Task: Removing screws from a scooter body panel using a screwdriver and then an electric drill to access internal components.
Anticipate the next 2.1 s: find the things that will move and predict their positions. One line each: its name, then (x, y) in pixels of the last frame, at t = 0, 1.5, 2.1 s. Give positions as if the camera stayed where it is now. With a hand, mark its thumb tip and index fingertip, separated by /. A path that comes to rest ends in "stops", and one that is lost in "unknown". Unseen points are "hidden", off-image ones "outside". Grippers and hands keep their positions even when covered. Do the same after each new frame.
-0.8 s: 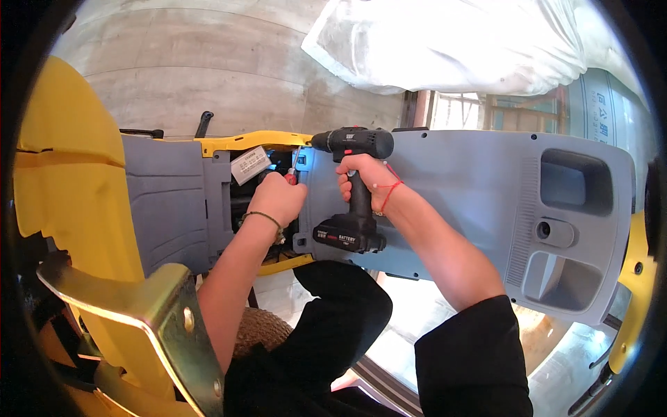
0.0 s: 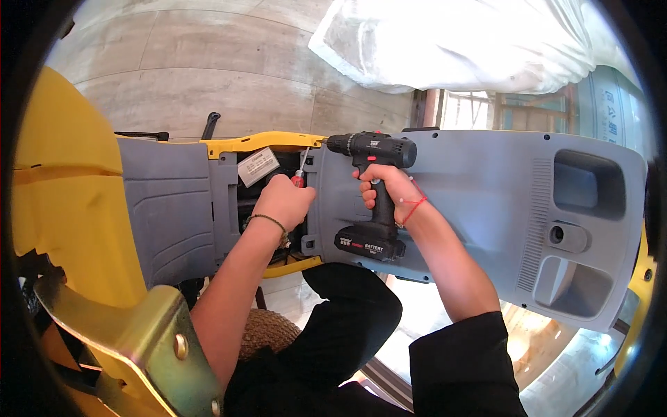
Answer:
black cordless drill: (377, 158) (346, 182) (384, 273)
red-handled screwdriver: (299, 176) (268, 167) (268, 167)
left hand: (310, 193)/(295, 201) (311, 133)/(319, 119) (349, 218)/(380, 199)
right hand: (364, 176)/(359, 174) (329, 196)/(325, 190) (365, 293)/(352, 271)

